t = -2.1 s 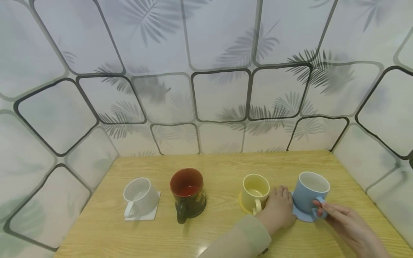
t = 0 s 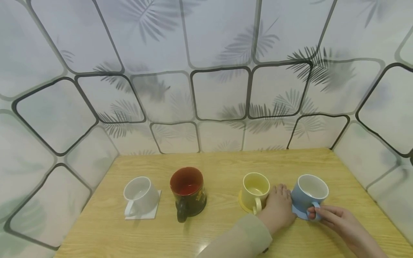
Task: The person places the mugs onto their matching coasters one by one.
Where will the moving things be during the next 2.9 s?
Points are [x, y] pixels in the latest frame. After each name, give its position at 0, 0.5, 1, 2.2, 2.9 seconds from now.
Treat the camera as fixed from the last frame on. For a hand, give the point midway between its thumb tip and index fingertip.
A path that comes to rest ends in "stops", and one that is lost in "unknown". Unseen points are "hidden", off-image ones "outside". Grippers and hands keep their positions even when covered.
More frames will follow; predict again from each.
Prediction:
left hand: [293, 203] [294, 203] [296, 200] [298, 193] [280, 188]

